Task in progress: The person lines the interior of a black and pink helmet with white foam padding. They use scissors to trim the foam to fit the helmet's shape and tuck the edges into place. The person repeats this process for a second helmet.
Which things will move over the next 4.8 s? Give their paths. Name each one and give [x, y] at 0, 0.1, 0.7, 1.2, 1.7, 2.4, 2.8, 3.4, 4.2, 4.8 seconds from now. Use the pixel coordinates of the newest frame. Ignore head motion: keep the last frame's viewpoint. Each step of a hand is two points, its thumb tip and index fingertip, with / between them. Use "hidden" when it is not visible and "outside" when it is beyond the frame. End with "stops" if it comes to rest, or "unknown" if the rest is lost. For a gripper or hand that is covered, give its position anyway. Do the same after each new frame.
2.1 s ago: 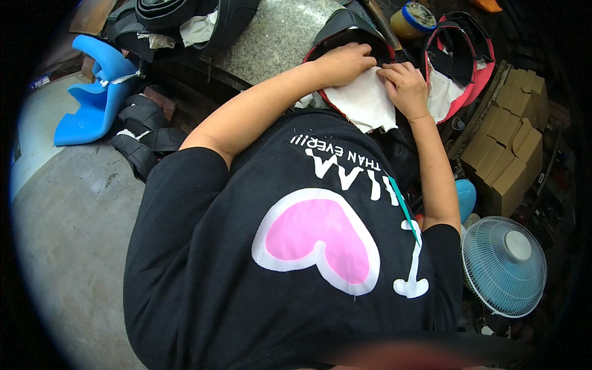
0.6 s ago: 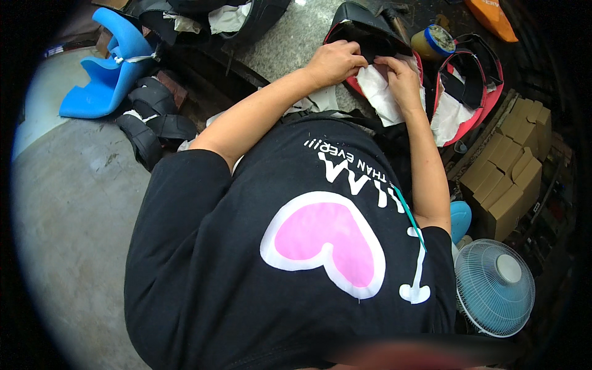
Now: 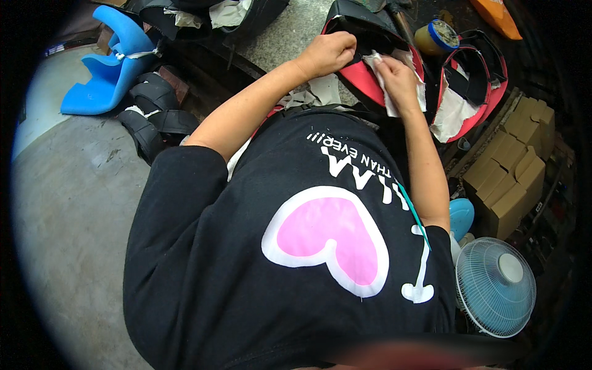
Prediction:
black and pink shell with white lining: [377, 54] [377, 54] [378, 54] [377, 54] [370, 52] [373, 56] [374, 55] [371, 56] [370, 56] [364, 50]
left hand: [354, 56]/[354, 49] [361, 59]/[362, 46] [375, 63]/[375, 54] [363, 53]/[365, 48] [359, 46]/[366, 36] [368, 55]/[368, 49] [363, 48]/[359, 43] [367, 60]/[363, 52] [358, 46]/[357, 43] [343, 65]/[348, 51]
right hand: [372, 62]/[372, 65] [378, 60]/[373, 61] [381, 67]/[375, 59] [370, 64]/[374, 63] [379, 57]/[377, 59] [383, 56]/[375, 59] [377, 63]/[372, 63] [377, 60]/[373, 60] [375, 63]/[375, 62] [352, 85]/[361, 69]

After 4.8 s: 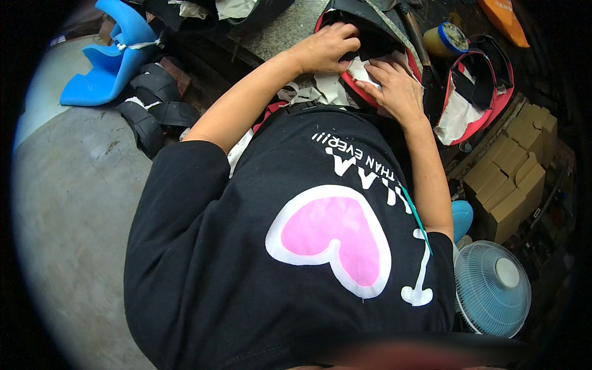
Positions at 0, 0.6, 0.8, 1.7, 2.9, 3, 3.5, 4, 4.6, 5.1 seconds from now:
left hand: [350, 62]/[356, 48] [346, 58]/[346, 50] [342, 61]/[349, 51] [362, 56]/[369, 50] [356, 71]/[351, 55] [353, 69]/[350, 56] [350, 61]/[347, 56] [353, 58]/[350, 54] [353, 70]/[358, 61] [350, 76]/[350, 66]
right hand: [359, 83]/[368, 67] [369, 67]/[361, 65] [358, 84]/[352, 71] [371, 76]/[372, 58] [364, 85]/[361, 65] [365, 86]/[361, 64] [361, 91]/[354, 71] [367, 86]/[364, 70] [368, 70]/[370, 66] [362, 84]/[357, 71]

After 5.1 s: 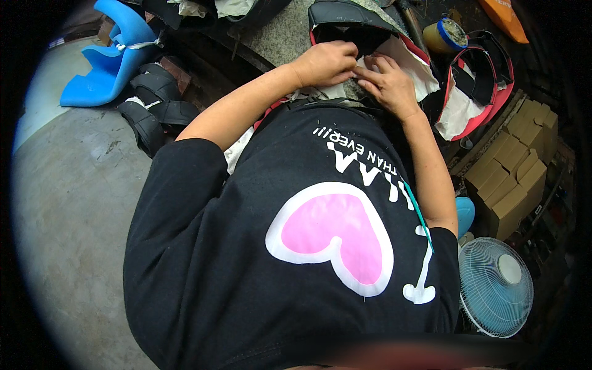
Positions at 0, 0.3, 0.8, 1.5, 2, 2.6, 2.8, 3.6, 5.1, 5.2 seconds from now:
black and pink shell with white lining: [370, 44] [371, 43] [368, 43] [372, 28] [372, 28] [390, 41] [365, 38] [364, 42] stops
left hand: [350, 72]/[351, 63] [355, 63]/[351, 53] [351, 62]/[355, 60] [426, 62]/[440, 54] [450, 40]/[447, 16] [413, 25]/[425, 15] [351, 39]/[352, 35] [343, 50]/[341, 46] [338, 59]/[339, 47] [335, 58]/[339, 48]
right hand: [362, 80]/[358, 67] [360, 88]/[352, 72] [358, 89]/[349, 73] [475, 79]/[475, 66] [462, 57]/[456, 46] [456, 63]/[448, 50] [386, 62]/[373, 46] [353, 77]/[350, 58] [348, 86]/[344, 71] [349, 88]/[347, 73]

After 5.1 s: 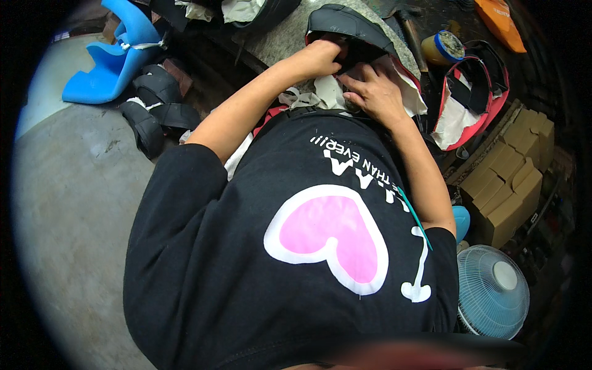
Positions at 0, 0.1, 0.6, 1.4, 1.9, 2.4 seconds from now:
black and pink shell with white lining: [363, 54] [364, 53] [405, 61] [421, 126] stops
left hand: [338, 68]/[340, 56] [336, 67]/[340, 58] [360, 56]/[366, 49] outside outside outside
right hand: [347, 95]/[344, 81] [348, 97]/[347, 83] [429, 88]/[444, 58] [451, 91]/[461, 64] [390, 34]/outside [395, 44]/[392, 10]

